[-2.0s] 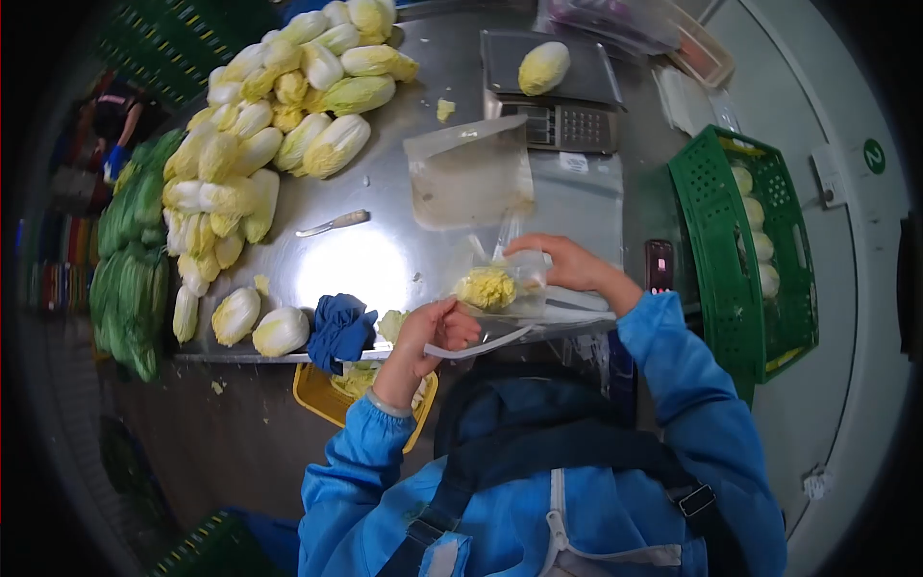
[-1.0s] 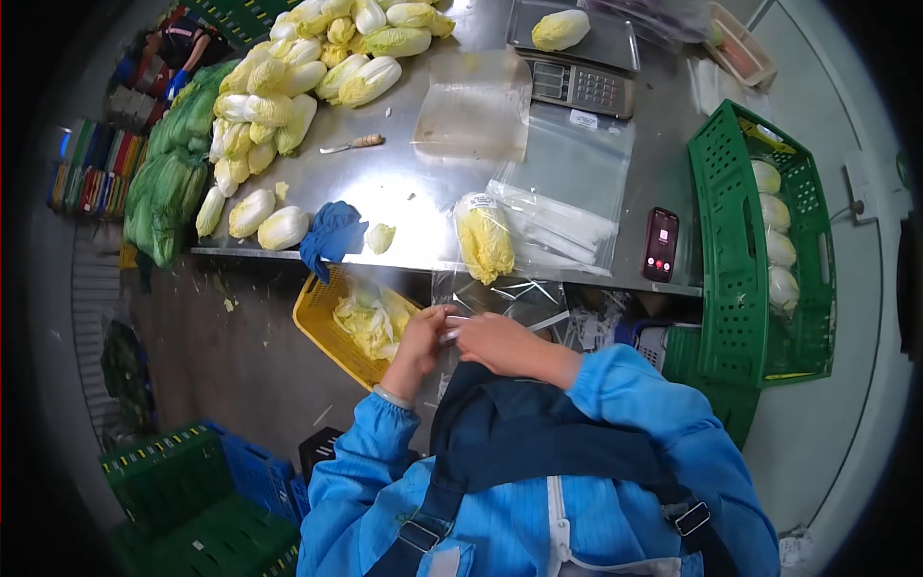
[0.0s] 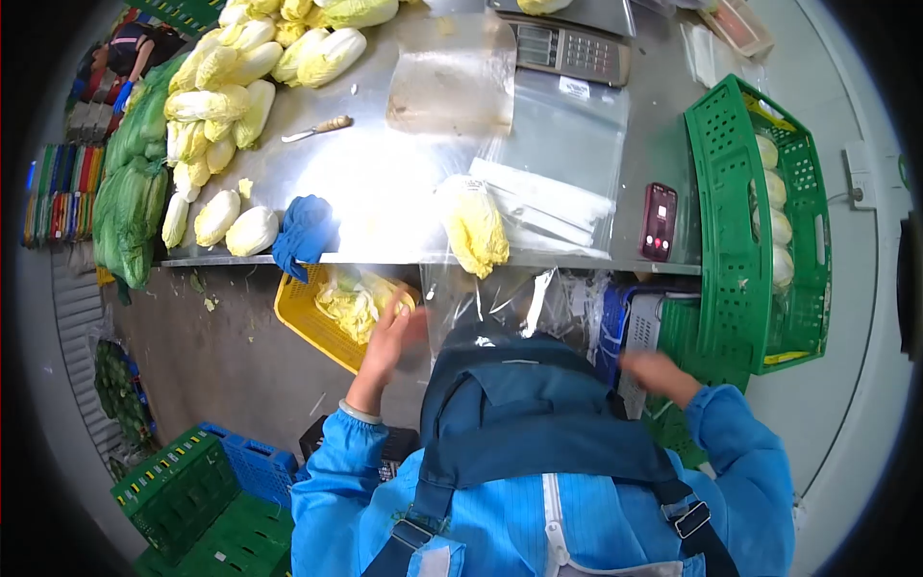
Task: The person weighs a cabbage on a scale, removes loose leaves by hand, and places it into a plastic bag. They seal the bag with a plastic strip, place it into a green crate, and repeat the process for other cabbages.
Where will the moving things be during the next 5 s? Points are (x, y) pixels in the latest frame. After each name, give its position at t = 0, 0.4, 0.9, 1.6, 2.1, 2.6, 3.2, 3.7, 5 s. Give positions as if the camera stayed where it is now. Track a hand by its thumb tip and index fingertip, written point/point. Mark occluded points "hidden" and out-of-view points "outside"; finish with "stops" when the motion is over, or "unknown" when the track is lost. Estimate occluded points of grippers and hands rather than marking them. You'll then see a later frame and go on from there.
yellow napa cabbage: (476, 228) (479, 231) (478, 242) (517, 180) (817, 251) (771, 310) (778, 301) stops
yellow napa cabbage: (542, 4) (542, 4) (542, 4) (542, 4) (542, 4) (542, 4) outside (581, 90) (421, 167)
stained translucent plastic sheet: (453, 75) (453, 75) (453, 75) (453, 75) (453, 75) (453, 75) (453, 75) (453, 75) (412, 170)
clear plastic bag: (483, 263) (485, 249) (478, 240) (519, 189) (814, 255) (768, 312) (777, 302) stops
left hand: (415, 315)/(406, 291) (425, 298)/(433, 288) (425, 255)/(433, 274) (490, 193)/(499, 149) (735, 186)/(738, 130) (579, 139)/(576, 135) (561, 4)/outside (531, 74)/(506, 33) (359, 162)/(374, 157)
right hand: (636, 375)/(625, 365) (551, 270)/(548, 273) (541, 223)/(545, 238) (565, 152)/(546, 166) (823, 265)/(817, 268) (786, 316)/(773, 314) (722, 139)/(724, 114) (589, 76)/(584, 65) (426, 123)/(443, 129)

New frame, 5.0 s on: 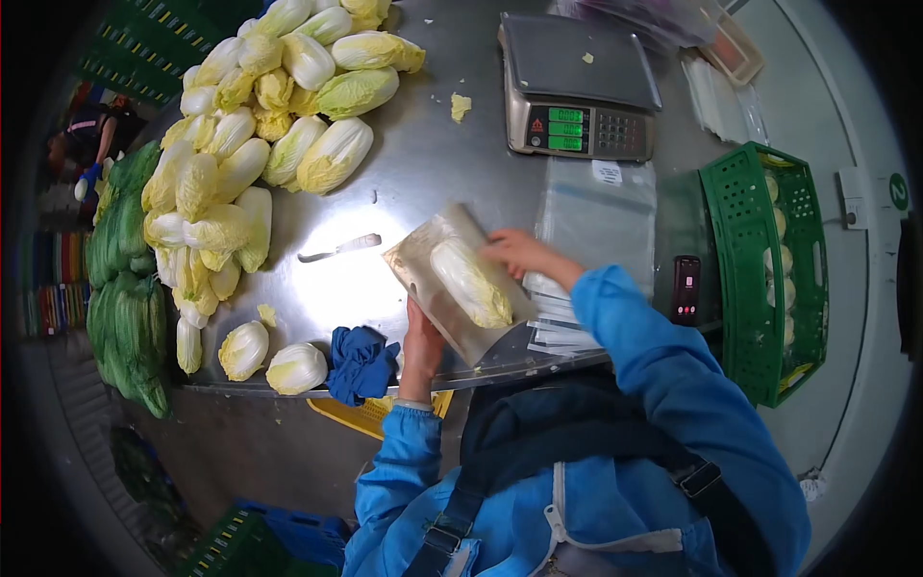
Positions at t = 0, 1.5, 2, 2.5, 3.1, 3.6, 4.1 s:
yellow napa cabbage: (470, 283) (650, 323) (633, 312) (561, 372) (536, 330) (525, 326) (524, 326)
stained translucent plastic sheet: (456, 281) (633, 335) (610, 316) (549, 367) (549, 311) (547, 135) (482, 177)
clear plastic bag: hidden (635, 248) (637, 287) (568, 370) (534, 345) (532, 338) (538, 353)
left hand: (413, 300)/(421, 283) (648, 264)/(650, 260) (634, 302)/(617, 265) (546, 386)/(556, 388) (500, 362)/(515, 372) (493, 360)/(505, 373) (493, 405)/(511, 407)
right hand: (481, 251)/(490, 243) (676, 306)/(654, 307) (668, 292)/(641, 285) (569, 345)/(570, 322) (542, 395)/(547, 374) (616, 278)/(592, 245) (608, 357)/(603, 352)

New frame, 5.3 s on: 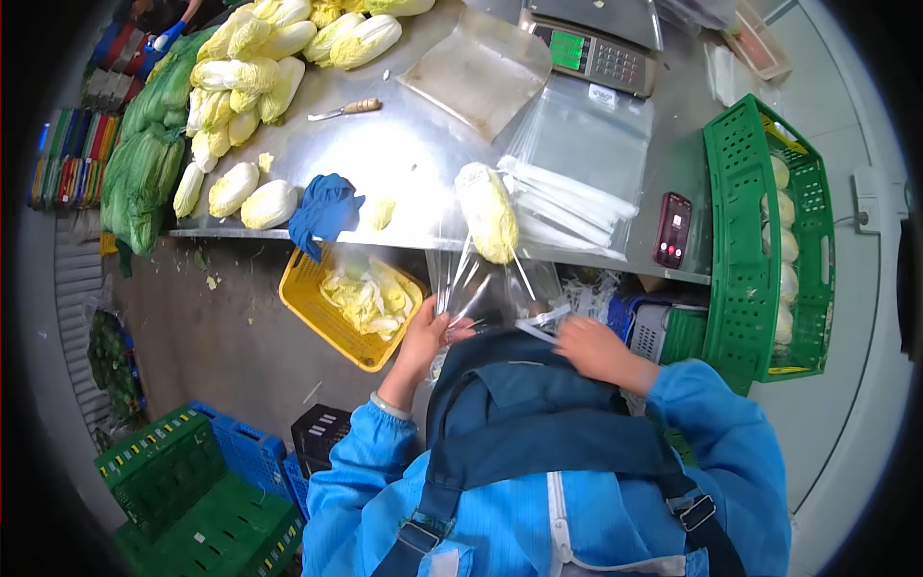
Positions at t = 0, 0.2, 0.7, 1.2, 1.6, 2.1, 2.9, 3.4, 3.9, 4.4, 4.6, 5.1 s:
yellow napa cabbage: (487, 213) (486, 213) (488, 215) (498, 234) (490, 201) (644, 139) (749, 156) hidden hidden hidden hidden hidden
yellow napa cabbage: (366, 40) (366, 40) (366, 40) (366, 40) (366, 40) (366, 40) (366, 40) (366, 40) (373, 33) (394, 58) (401, 39) outside
stained translucent plastic sheet: (476, 72) (476, 72) (476, 72) (476, 72) (476, 72) (476, 72) (476, 72) (476, 72) (473, 144) (477, 154) stops
clear plastic bag: (493, 257) (486, 256) (492, 248) (490, 234) (484, 205) (651, 138) (749, 156) hidden hidden hidden hidden hidden
loose cabbage leaf: hidden hidden hidden hidden hidden hidden hidden hidden hidden hidden (363, 41) (297, 275)
left hand: (445, 315)/(448, 297) (422, 303)/(436, 298) (440, 305)/(449, 287) (451, 250)/(453, 260) (456, 237)/(452, 211) (639, 153)/(630, 128) (472, 107)/(439, 118) (402, 121)/(376, 98) (377, 38)/(366, 7) (384, 43)/(380, 47) (370, 42)/(366, 41) (301, 280)/(304, 270)
right hand: (560, 353)/(564, 348) (638, 375)/(628, 364) (553, 266)/(552, 264) (539, 239)/(544, 243) (500, 251)/(487, 222) (746, 173)/(716, 156) (742, 177)/(739, 193) (671, 115)/(668, 110) (467, 100)/(464, 89) (386, 59)/(417, 37) (398, 45)/(410, 16) (583, 2)/outside

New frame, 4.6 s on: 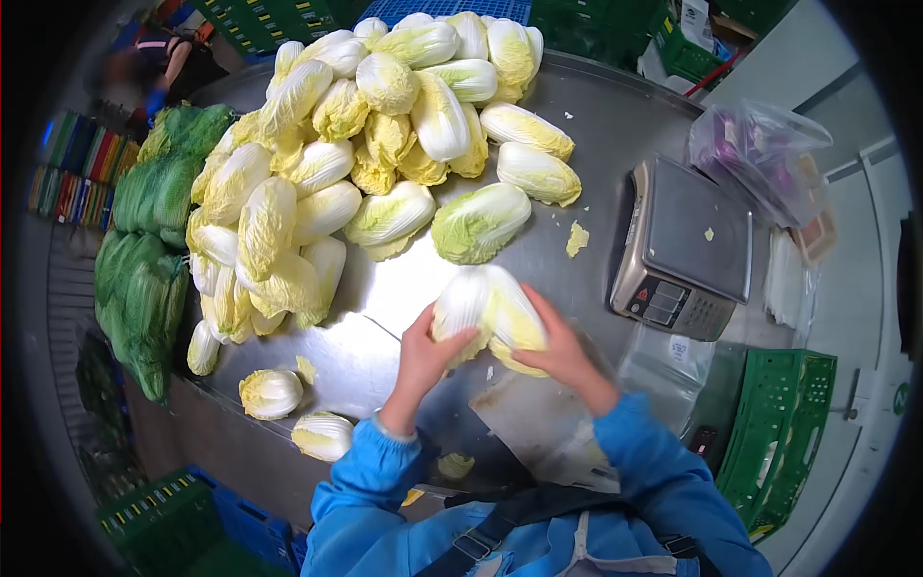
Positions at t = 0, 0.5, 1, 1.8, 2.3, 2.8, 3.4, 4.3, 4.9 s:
yellow napa cabbage: (508, 317) (718, 246) (722, 255) (702, 336) (671, 419) (586, 429) (571, 442) (659, 523) (652, 508)
large green napa cabbage: (480, 222) (480, 222) (480, 222) (657, 235) (680, 236) stops
stained translucent plastic sheet: (545, 426) (545, 426) (545, 426) (545, 426) (545, 426) (545, 426) (553, 425) (635, 514) (628, 495)
clear plastic bag: hidden hidden hidden hidden hidden hidden hidden (649, 418) (695, 477)
loose cabbage leaf: (457, 314) (379, 517) hidden hidden hidden hidden hidden hidden hidden
left hand: (472, 331)/(458, 306) (388, 526)/(382, 508) (428, 332)/(415, 289) (685, 237)/(666, 199) (607, 289)/(587, 268) (511, 455)/(513, 438) (567, 443)/(551, 418) (636, 420)/(637, 416) (680, 507)/(682, 504)
right hand: (514, 355)/(525, 286) (710, 280)/(734, 237) (750, 285)/(777, 271) (719, 350)/(693, 330) (685, 432)/(664, 402) (565, 452)/(605, 413) (572, 428)/(582, 410) (673, 516)/(658, 494) (675, 492)/(667, 475)

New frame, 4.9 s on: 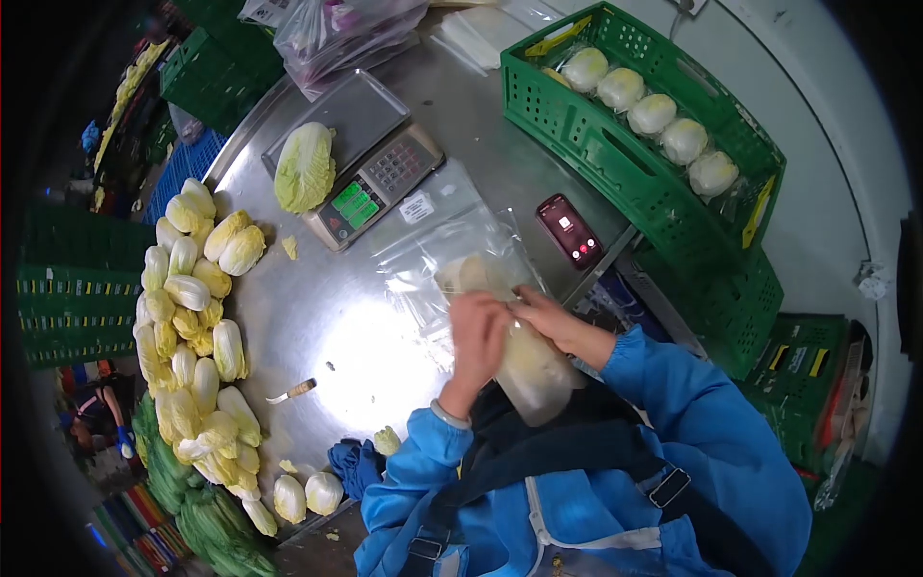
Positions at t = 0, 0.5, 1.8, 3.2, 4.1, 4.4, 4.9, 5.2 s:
yellow napa cabbage: (508, 339) (451, 359) (381, 425) (443, 405) (450, 393) (456, 395) (451, 394) (440, 389)
stained translucent plastic sheet: (511, 342) (465, 352) (393, 217) (465, 244) stops
clear plastic bag: (469, 281) (448, 317) (400, 416) (476, 418) (471, 406) (459, 402) (455, 394) (439, 393)
left hand: (504, 317)/(499, 314) (407, 370)/(380, 353) (373, 451)/(391, 455) (466, 475)/(483, 459) (465, 468)/(461, 460) (427, 457)/(445, 453) (428, 433)/(445, 438) (435, 430)/(436, 433)
right hand: (502, 306)/(504, 295) (433, 329)/(444, 317) (405, 346)/(380, 344) (555, 456)/(552, 449) (531, 387)/(524, 382) (501, 370)/(511, 377) (479, 374)/(487, 360) (475, 422)/(443, 413)

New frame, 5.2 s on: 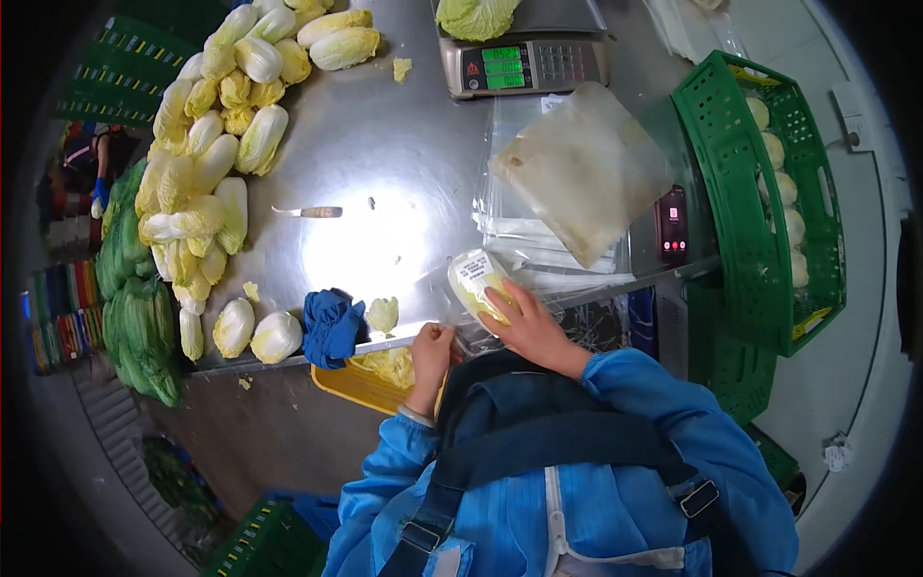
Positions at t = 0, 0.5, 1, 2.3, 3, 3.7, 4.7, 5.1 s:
yellow napa cabbage: hidden hidden (791, 120) (719, 131) (735, 101) (735, 101) (735, 101) hidden
yellow napa cabbage: (483, 287) (544, 282) (843, 187) (768, 189) (754, 146) (754, 146) (754, 146) hidden
large green napa cabbage: (477, 16) (477, 16) (477, 16) (477, 16) (477, 16) (477, 16) (450, 26) (438, 180)
small green napa cabbage: hidden hidden hidden (582, 182) (582, 182) (412, 121) outside outside
stained translucent plastic sheet: (583, 170) (583, 170) (591, 176) (657, 170) (657, 170) (533, 155) (525, 140) (525, 140)
clear plastic bag: hidden hidden (791, 120) (719, 131) (735, 101) (735, 101) (735, 101) hidden
clear plastic bag: (479, 291) (546, 285) (842, 185) (767, 188) (754, 146) (754, 146) (754, 146) hidden
left hand: (450, 327)/(447, 332) (496, 278)/(506, 247) (659, 170)/(643, 145) (734, 139)/(725, 91) (565, 213)/(569, 144) (391, 123)/(407, 112) outside (438, 165)/(402, 122)
right hand: (504, 341)/(483, 313) (599, 230)/(561, 245) (827, 190)/(834, 190) (761, 187)/(765, 203) (682, 236)/(676, 203) (505, 183)/(520, 125) (560, 11)/(564, 0) (505, 147)/(491, 86)

